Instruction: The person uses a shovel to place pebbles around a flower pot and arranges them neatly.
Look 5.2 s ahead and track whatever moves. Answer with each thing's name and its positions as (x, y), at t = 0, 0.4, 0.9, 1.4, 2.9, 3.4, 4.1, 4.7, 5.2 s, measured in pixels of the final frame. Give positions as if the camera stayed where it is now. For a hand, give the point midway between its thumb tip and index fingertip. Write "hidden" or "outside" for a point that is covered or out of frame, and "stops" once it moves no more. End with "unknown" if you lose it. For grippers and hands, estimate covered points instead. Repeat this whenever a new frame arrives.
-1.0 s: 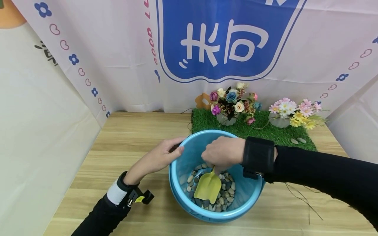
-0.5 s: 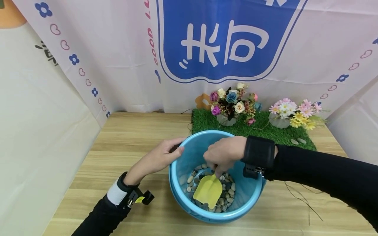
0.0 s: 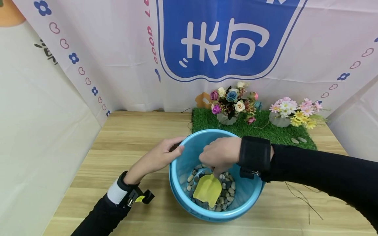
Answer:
yellow toy shovel: (209, 188) (206, 189) (208, 189) (209, 187) (221, 174) (238, 162) (290, 139) (314, 136) (317, 140)
dark gray pebble: hidden hidden (200, 203) (201, 203) (208, 186) (221, 171) (270, 138) (295, 131) (299, 134)
right hand: (211, 174) (212, 175) (214, 173) (216, 169) (240, 160) (258, 154) (308, 139) (328, 140) (331, 146)

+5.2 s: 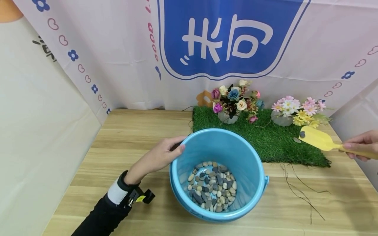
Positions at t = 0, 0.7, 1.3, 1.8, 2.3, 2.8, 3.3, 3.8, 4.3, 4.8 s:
yellow toy shovel: (320, 140) (311, 145) (308, 144) (312, 145) (319, 139) (301, 130) (262, 136) (228, 150) (212, 158) (211, 169)
dark gray pebble: (302, 134) (294, 140) stops
right hand: (334, 146) (323, 152) (321, 152) (326, 149) (335, 145) (318, 134) (282, 136) (243, 145) (228, 151) (220, 155)

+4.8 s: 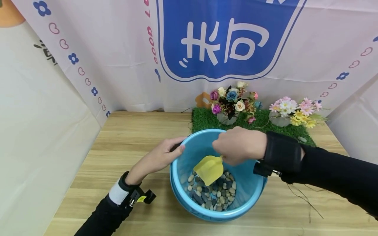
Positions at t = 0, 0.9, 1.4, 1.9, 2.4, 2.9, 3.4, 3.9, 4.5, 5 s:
yellow toy shovel: (211, 168) (209, 178) (207, 179) (206, 183) (207, 184) (206, 186) (207, 187) (206, 184) (205, 180) (207, 180)
right hand: (219, 155) (215, 166) (214, 169) (217, 170) (220, 171) (217, 169) (219, 168) (218, 169) (220, 167) (225, 166)

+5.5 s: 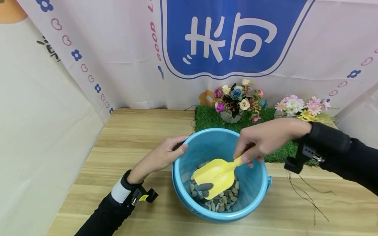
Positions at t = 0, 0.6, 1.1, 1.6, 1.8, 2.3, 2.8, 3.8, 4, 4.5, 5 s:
yellow toy shovel: (217, 176) (240, 165) (265, 146) (295, 134) (301, 136) (308, 142) (307, 148) (308, 149) (307, 147) (309, 146) (295, 139)
pair of dark slate pebbles: (205, 189) (222, 175) (245, 151) (275, 133) (283, 133) (292, 138) (291, 143) stops
right hand: (238, 165) (261, 159) (287, 146) (316, 139) (321, 143) (324, 153) (319, 158) (318, 160) (317, 158) (321, 153) unknown

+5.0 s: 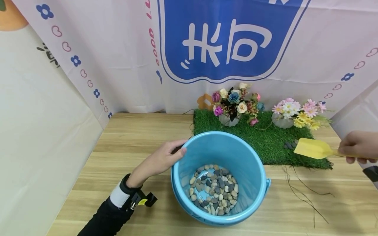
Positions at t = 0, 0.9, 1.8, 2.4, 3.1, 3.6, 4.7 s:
yellow toy shovel: (292, 140) (262, 125) (214, 161) (213, 177) (217, 184) (215, 184) (211, 185)

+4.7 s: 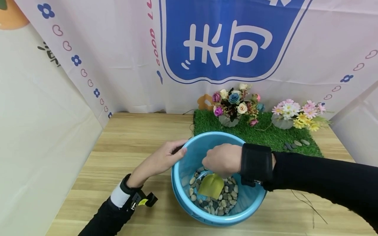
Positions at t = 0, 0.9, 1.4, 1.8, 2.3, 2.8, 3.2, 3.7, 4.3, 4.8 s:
yellow toy shovel: (211, 185) (215, 195) (215, 193) (216, 192) (215, 193) (214, 192) (214, 191) stops
right hand: (212, 171) (222, 177) (225, 173) (225, 174) (225, 175) (225, 172) (225, 170) (227, 169) (231, 166) (224, 169)

